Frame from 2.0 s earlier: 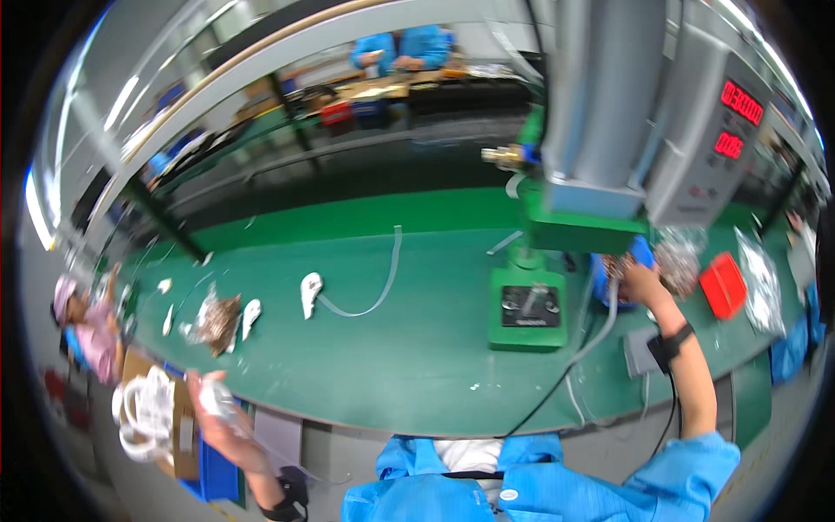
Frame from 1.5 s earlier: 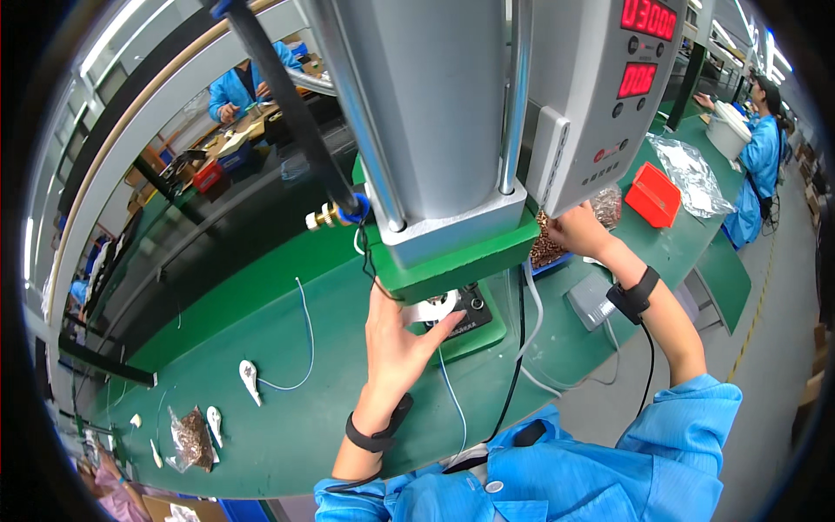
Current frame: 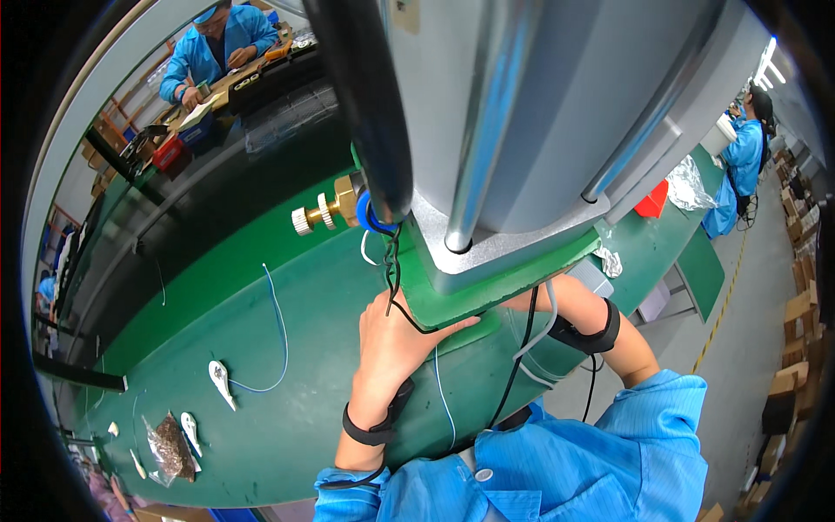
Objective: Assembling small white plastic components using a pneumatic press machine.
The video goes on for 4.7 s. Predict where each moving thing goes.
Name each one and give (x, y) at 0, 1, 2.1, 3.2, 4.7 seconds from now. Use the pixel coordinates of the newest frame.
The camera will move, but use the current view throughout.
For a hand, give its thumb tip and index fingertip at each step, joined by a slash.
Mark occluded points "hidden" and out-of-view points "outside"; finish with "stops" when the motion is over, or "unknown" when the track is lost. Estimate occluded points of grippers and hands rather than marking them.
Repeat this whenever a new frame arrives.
white plastic housing with blue wire: hidden (447, 295) (324, 327) (373, 127) hidden
white plastic housing with blue wire: (138, 244) (138, 244) (138, 244) (227, 240) (460, 306)
left hand: (471, 317)/(435, 288) (436, 317)/(416, 317) (303, 339)/(316, 361) (249, 285)/(221, 277) (452, 313)/(439, 274)
right hand: (470, 290)/(458, 275) (579, 271)/(593, 231) (619, 297)/(645, 266) (648, 323)/(672, 301) (531, 207)/(531, 204)

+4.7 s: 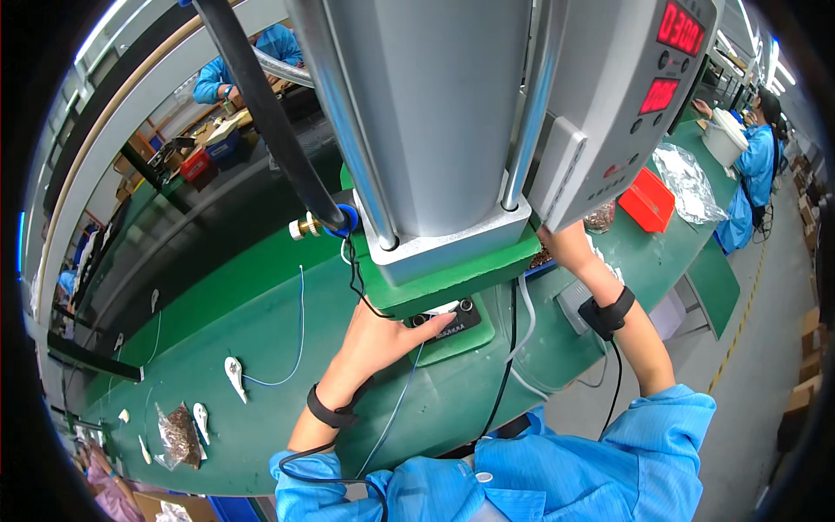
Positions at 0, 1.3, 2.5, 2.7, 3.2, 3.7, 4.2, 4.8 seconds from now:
white plastic housing with blue wire: (441, 309) (429, 309) (354, 346) (352, 348) (292, 212) (305, 186) (305, 186) hidden
white plastic housing with blue wire: (154, 299) (154, 299) (154, 299) (154, 299) (154, 299) (204, 257) (261, 278) (361, 278)
left hand: (447, 321)/(436, 285) (451, 327)/(436, 291) (425, 314)/(421, 317) (416, 306)/(416, 319) (328, 206)/(318, 215) (233, 286)/(221, 288) (278, 266)/(253, 272) (403, 295)/(378, 248)
right hand: (534, 226)/(534, 223) (466, 299)/(453, 283) (557, 246)/(554, 237) (558, 246)/(554, 237) (555, 238)/(552, 229) (602, 278)/(604, 271) (572, 276)/(571, 268) (554, 272)/(550, 261)

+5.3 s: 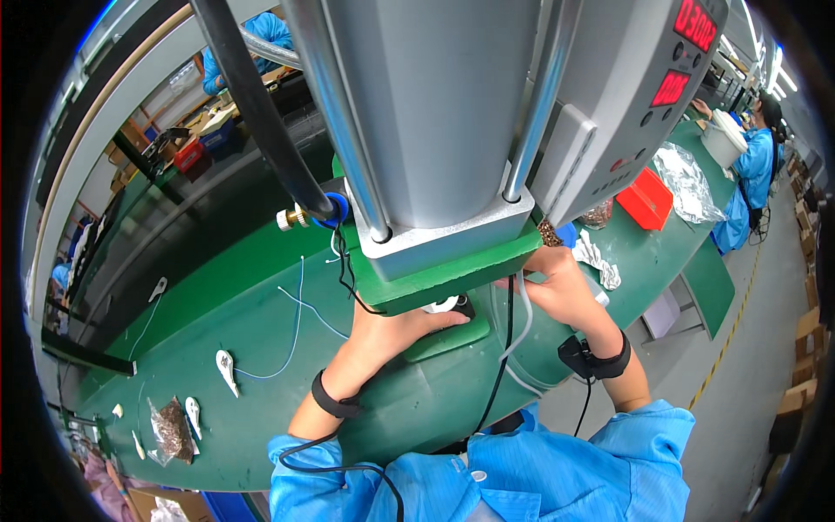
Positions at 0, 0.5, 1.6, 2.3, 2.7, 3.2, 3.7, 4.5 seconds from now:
white plastic housing with blue wire: (441, 304) hidden hidden (442, 299) (453, 287) (335, 197) (290, 206) (290, 206)
white plastic housing with blue wire: (159, 288) (159, 288) (159, 288) (159, 288) (159, 288) (159, 288) (230, 238) (354, 278)
left hand: (461, 324)/(435, 268) (465, 321)/(443, 267) (419, 319)/(412, 303) (423, 317)/(408, 312) (423, 307)/(419, 314) (308, 206)/(309, 219) (243, 252)/(237, 248) (387, 285)/(363, 250)
right hand: (506, 283)/(501, 273) (473, 283)/(469, 263) (568, 261)/(583, 220) (574, 269)/(580, 232) (542, 243)/(530, 223) (507, 220)/(492, 194) (561, 259)/(553, 232) (540, 260)/(538, 250)

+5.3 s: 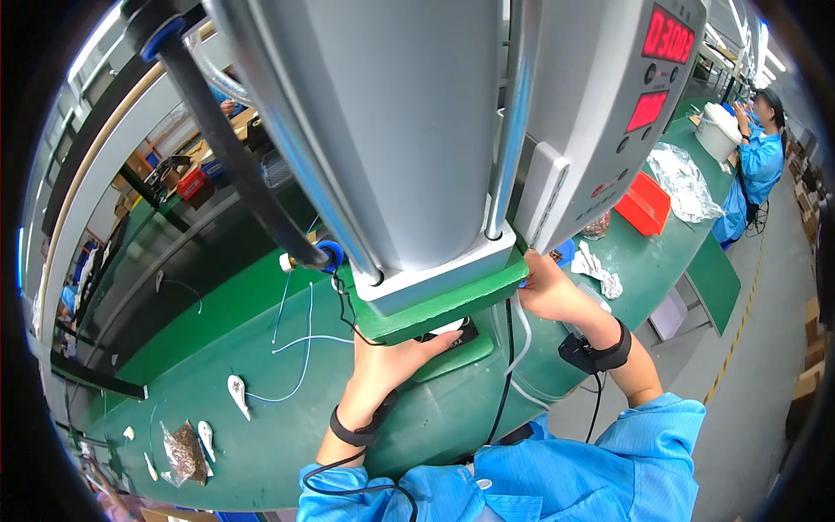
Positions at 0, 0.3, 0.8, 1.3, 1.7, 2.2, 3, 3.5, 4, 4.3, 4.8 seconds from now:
white plastic housing with blue wire: (447, 326) hidden hidden hidden hidden hidden (376, 346) (386, 352) (306, 292) (361, 182) hidden
white plastic housing with blue wire: (159, 278) (159, 278) (159, 278) (159, 278) (159, 278) (159, 278) (159, 278) (159, 278) (159, 278) (159, 278) (207, 227)
left hand: (455, 343)/(432, 299) (451, 327)/(426, 298) (441, 339)/(421, 309) (444, 341)/(428, 310) (450, 339)/(426, 302) (448, 340)/(423, 309) (433, 334)/(412, 316) (419, 333)/(417, 317) (316, 297)/(316, 287) (344, 186)/(322, 189) (339, 246)/(334, 246)
right hand: (495, 293)/(485, 280) (503, 294)/(491, 280) (485, 301)/(488, 288) (468, 313)/(461, 295) (447, 315)/(439, 296) (457, 315)/(446, 302) (575, 294)/(592, 252) (574, 292)/(594, 240) (614, 310)/(630, 271) (632, 325)/(652, 290) (637, 330)/(657, 299)

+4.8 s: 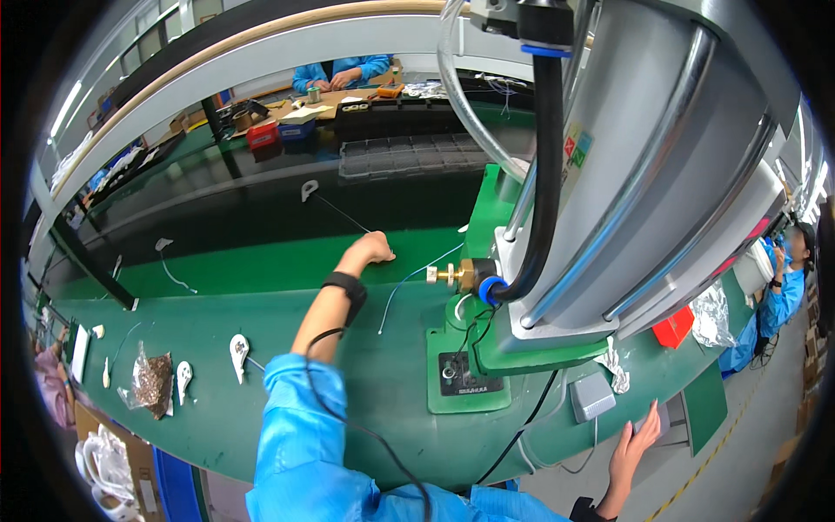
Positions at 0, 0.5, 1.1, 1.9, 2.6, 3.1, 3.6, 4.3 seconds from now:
white plastic housing with blue wire: (309, 189) (371, 226) (393, 267) (504, 372) (502, 371) (500, 370) stops
left hand: (395, 259)/(389, 257) (366, 233)/(338, 205) (368, 293)/(376, 243) (480, 380)/(486, 339) (489, 383)/(482, 340) (494, 381)/(485, 340) (493, 383)/(480, 336) (495, 378)/(488, 342)
right hand: (632, 428)/(657, 406) (616, 426)/(644, 404) (607, 396)/(623, 365) (576, 325)/(577, 322) (491, 359)/(494, 341) (488, 356)/(490, 332) (492, 362)/(489, 344) (501, 360)/(497, 334)

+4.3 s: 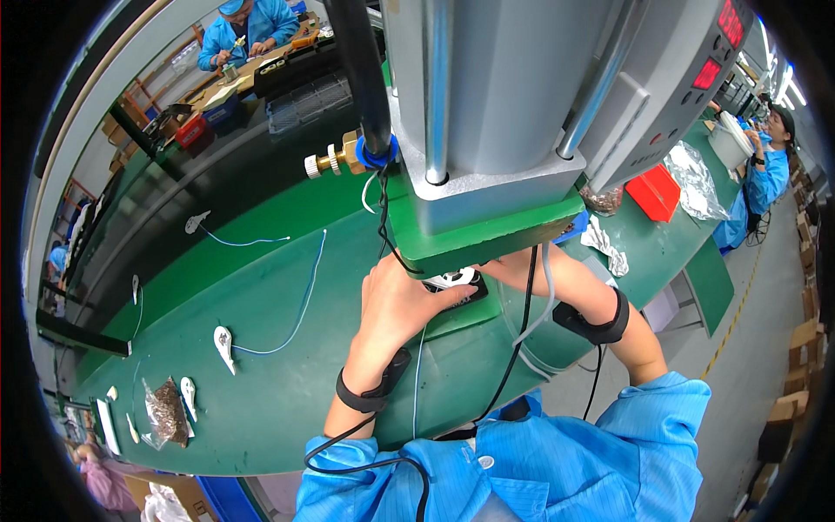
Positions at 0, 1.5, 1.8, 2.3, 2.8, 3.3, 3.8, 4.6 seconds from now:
white plastic housing with blue wire: (451, 277) (448, 285) (449, 284) (448, 283) (444, 282) (443, 278) (414, 255) (398, 119)
left hand: (469, 287)/(449, 248) (451, 296)/(428, 275) (451, 292)/(431, 271) (448, 289)/(432, 263) (441, 295)/(426, 267) (434, 294)/(411, 278) (421, 276)/(403, 271) (374, 119)/(365, 120)
right hand: (470, 265)/(457, 236) (540, 206)/(546, 193) (475, 261)/(474, 245) (465, 268)/(456, 255) (594, 260)/(612, 221) (579, 261)/(592, 218) (582, 264)/(593, 226) (608, 314)/(627, 279)

